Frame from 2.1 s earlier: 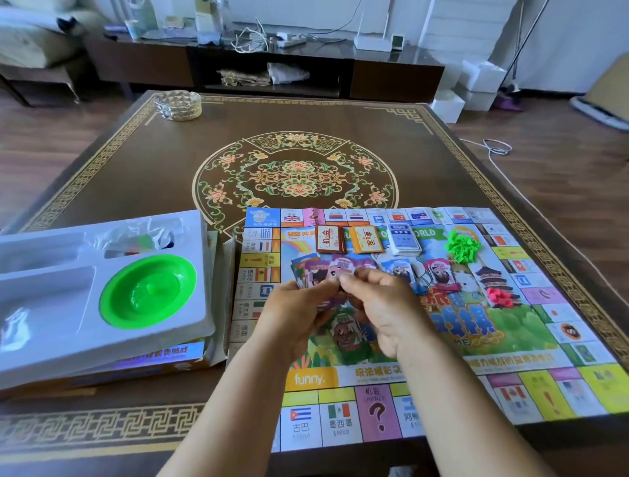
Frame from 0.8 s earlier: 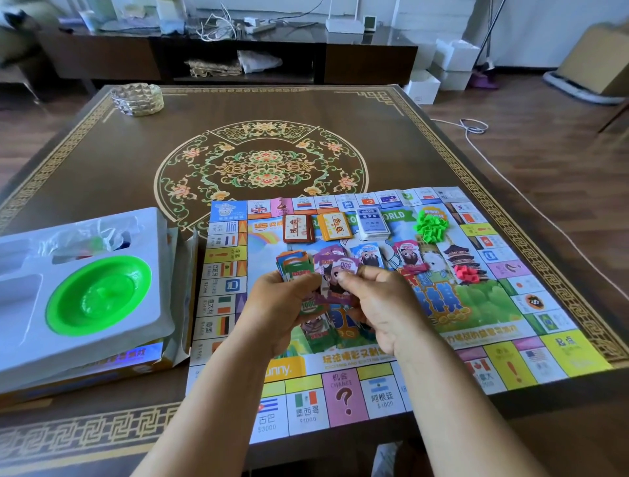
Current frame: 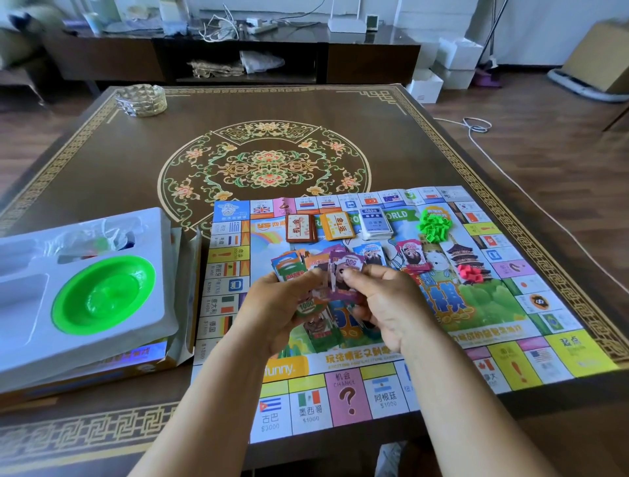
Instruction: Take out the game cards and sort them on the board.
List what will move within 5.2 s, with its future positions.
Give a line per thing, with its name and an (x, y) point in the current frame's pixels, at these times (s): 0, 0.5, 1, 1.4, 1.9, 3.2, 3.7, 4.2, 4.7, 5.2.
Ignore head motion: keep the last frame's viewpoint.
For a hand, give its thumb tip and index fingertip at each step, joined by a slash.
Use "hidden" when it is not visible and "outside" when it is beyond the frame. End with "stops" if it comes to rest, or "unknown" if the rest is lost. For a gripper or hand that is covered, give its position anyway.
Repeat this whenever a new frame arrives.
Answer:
stack of mixed game cards: (294, 271) (293, 270) (276, 268) (278, 267) (264, 272) (292, 271) (299, 273) (274, 271) (292, 272) (293, 276)
purple game card: (346, 274) (335, 273) (335, 261) hidden hidden hidden hidden (332, 263) stops
green game card: hidden hidden (273, 264) (276, 265) (261, 268) (338, 267) (330, 274) (326, 304) (322, 323) (322, 323)
orange game card: hidden hidden hidden hidden hidden hidden hidden (293, 272) (308, 270) (312, 273)
left hand: (324, 270)/(323, 270) (326, 271)/(323, 271) (301, 271)/(301, 269) (312, 267)/(306, 269) (288, 285)/(286, 277) (322, 266)/(317, 271) (328, 273)/(325, 276) (285, 261)/(289, 264) (314, 274)/(316, 277) (316, 281)/(317, 281)
right hand: (339, 269)/(344, 275) (339, 275)/(344, 279) (342, 254)/(346, 258) (319, 248)/(328, 264) (299, 256)/(312, 264) (338, 271)/(344, 274) (332, 279)/(337, 284) (333, 296)/(337, 306) (314, 278)/(321, 282) (324, 278)/(330, 286)

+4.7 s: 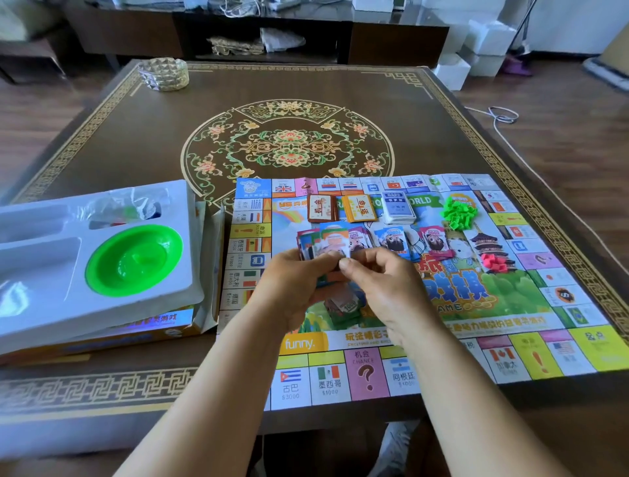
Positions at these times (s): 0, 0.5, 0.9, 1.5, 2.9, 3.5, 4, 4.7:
stack of mixed game cards: (316, 250) (317, 253) (301, 247) (272, 244) (321, 247) (314, 248) (291, 238) (315, 251)
orange game card: (333, 249) (337, 252) (350, 247) (316, 245) hidden hidden hidden hidden
green 1000 game card: hidden hidden (313, 244) (283, 238) (363, 255) (356, 254) (358, 277) (347, 309)
blue game card: hidden hidden hidden hidden hidden hidden (313, 239) (352, 250)
left hand: (339, 253)/(340, 256) (340, 260)/(341, 260) (321, 252)/(320, 252) (297, 246)/(293, 241) (348, 250)/(351, 253) (344, 249)/(343, 253) (312, 237)/(314, 242) (340, 253)/(344, 257)
right hand: (339, 257)/(345, 261) (348, 257)/(354, 266) (359, 251)/(363, 262) (324, 227)/(331, 247) (362, 247)/(362, 259) (355, 250)/(359, 259) (356, 265)/(363, 275) (353, 253)/(355, 256)

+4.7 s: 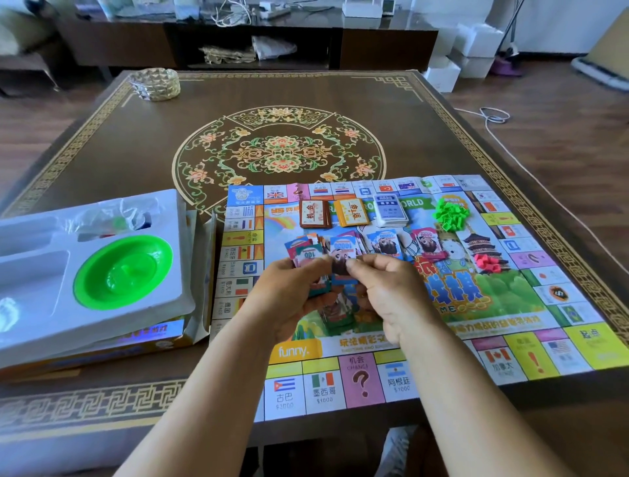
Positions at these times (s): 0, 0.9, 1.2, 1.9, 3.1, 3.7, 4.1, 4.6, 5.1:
stack of mixed game cards: (307, 257) (333, 252) (333, 252) (333, 255) (335, 256) (341, 264) (337, 261) (367, 261) (351, 254)
blue game card: (343, 255) (387, 242) (388, 244) (388, 244) (388, 244) (388, 244) (388, 244) (388, 244) hidden
teal 100 game card: (313, 264) (342, 258) (353, 253) (367, 252) (385, 300) stops
pink game card: hidden hidden (326, 248) (332, 252) (340, 257) (372, 269) (370, 262) (434, 237) (427, 239)
blue game card: hidden hidden hidden hidden hidden (343, 265) (342, 260) (379, 262) (378, 257)
left hand: (331, 258)/(335, 262) (348, 256)/(354, 257) (358, 255)/(359, 257) (358, 257)/(356, 261) (348, 261)/(350, 264) (355, 268)/(361, 268) (355, 259)/(356, 261) (377, 259)/(381, 264) (371, 260)/(373, 260)
right hand: (345, 257)/(347, 261) (392, 234)/(398, 241) (372, 232)/(378, 245) (368, 250)/(375, 256) (383, 265)/(389, 279) (371, 267)/(377, 272) (368, 260)/(376, 268) (434, 229)/(441, 242) (392, 237)/(395, 248)

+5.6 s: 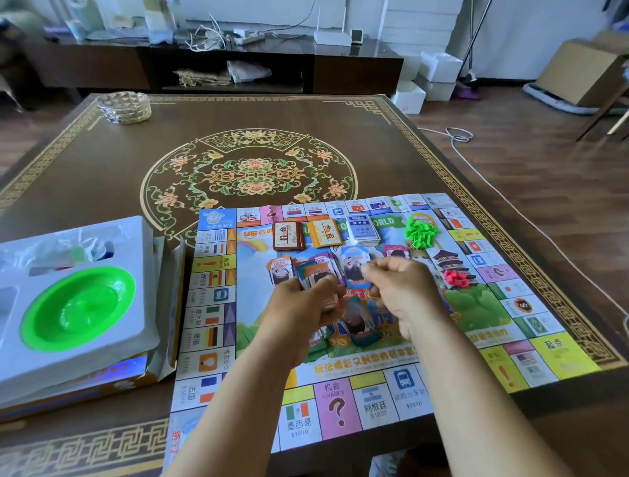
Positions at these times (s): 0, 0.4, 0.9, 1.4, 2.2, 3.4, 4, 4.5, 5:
stack of mixed game cards: (317, 275) (308, 274) (304, 278) (283, 279) (270, 280) (263, 281) (285, 278) stops
orange game card: (321, 274) (320, 275) (328, 275) (324, 275) hidden (276, 276) stops
green game card: hidden hidden (302, 275) (279, 275) (264, 279) (306, 321) (308, 337) stops
blue game card: hidden hidden hidden hidden hidden (263, 279) (311, 279) (323, 279) (325, 278)
left hand: (335, 279)/(338, 283) (326, 280)/(330, 283) (333, 279)/(331, 285) (294, 280)/(304, 282) (279, 281)/(290, 281) (270, 273)/(281, 274) (306, 278)/(308, 281) (301, 273)/(310, 281) (305, 279)/(303, 278)
right hand: (362, 264)/(362, 270) (363, 253)/(368, 260) (337, 273)/(341, 285) (329, 269)/(334, 281) (291, 258)/(296, 282) (305, 312)/(319, 322) (313, 281)/(316, 294) (321, 277)/(327, 285) (324, 280)/(328, 290)

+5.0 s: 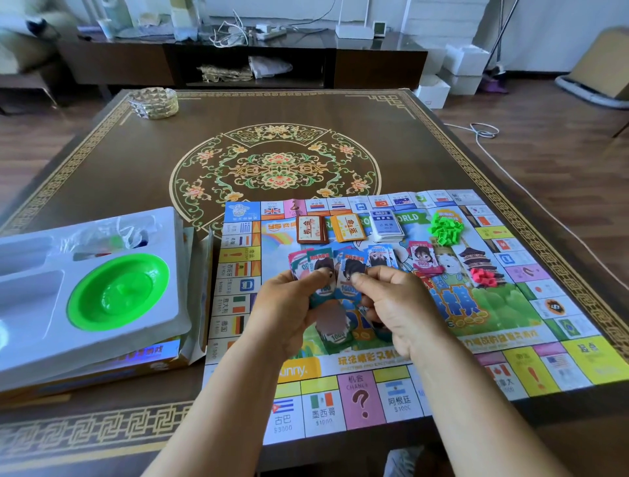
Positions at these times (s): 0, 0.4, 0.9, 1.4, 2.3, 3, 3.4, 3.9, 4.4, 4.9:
stack of mixed game cards: (309, 269) (304, 268) (311, 270) (321, 263) (336, 274) (329, 271) (330, 272) (313, 270) (337, 277) (338, 276)
blue game card: (351, 271) (349, 276) (350, 276) (388, 256) hidden (384, 259) stops
teal game cards: (322, 269) (316, 270) (326, 272) (331, 266) (371, 270) (364, 278) (363, 280) (396, 297) (382, 319) (382, 319)
pink 5000 game card: hidden hidden hidden hidden hidden hidden hidden hidden (341, 278) (369, 279)
left hand: (331, 271)/(329, 270) (326, 268)/(323, 268) (336, 271)/(333, 271) (338, 260)/(338, 266) (342, 270)/(348, 278) (353, 273)/(351, 271) (354, 271)/(350, 273) (338, 265)/(338, 270) (348, 279)/(347, 280) (349, 279)/(358, 277)
right hand: (349, 273)/(353, 283) (348, 278)/(353, 279) (348, 280)/(354, 284) (389, 251)/(396, 256) (362, 271)/(367, 275) (363, 277)/(370, 285) (357, 278)/(364, 282) (393, 289)/(402, 293) (366, 281)/(374, 289) (367, 276)/(373, 281)

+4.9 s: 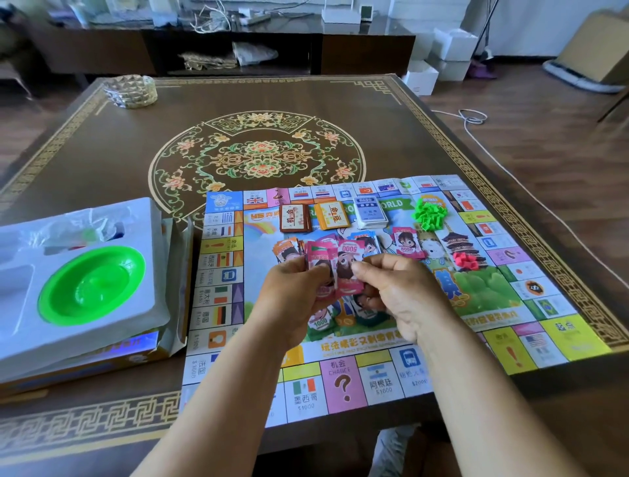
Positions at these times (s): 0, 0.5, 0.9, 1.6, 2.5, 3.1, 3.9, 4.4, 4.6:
stack of mixed game cards: (319, 264) (316, 264) (311, 262) (327, 258) (315, 259) (315, 256) (312, 256) (288, 257) (294, 256)
pink 5000 game card: (350, 266) (350, 267) (343, 265) (409, 240) hidden hidden hidden hidden hidden
pink game card: hidden hidden (315, 262) (333, 260) (393, 239) (417, 231) (402, 241) stops
left hand: (331, 266)/(339, 264) (334, 262)/(333, 260) (328, 259)/(325, 259) (334, 266)/(337, 259) (336, 257)/(335, 255) (333, 255)/(335, 255) (332, 264)/(331, 260) (294, 263)/(300, 251) (306, 259)/(309, 253)
right hand: (348, 262)/(355, 268) (348, 260)/(354, 269) (344, 267)/(351, 270) (407, 235)/(419, 241) (395, 239)/(397, 239) (422, 233)/(427, 233) (338, 260)/(343, 263) (334, 240)/(342, 246) (325, 234)/(335, 245)

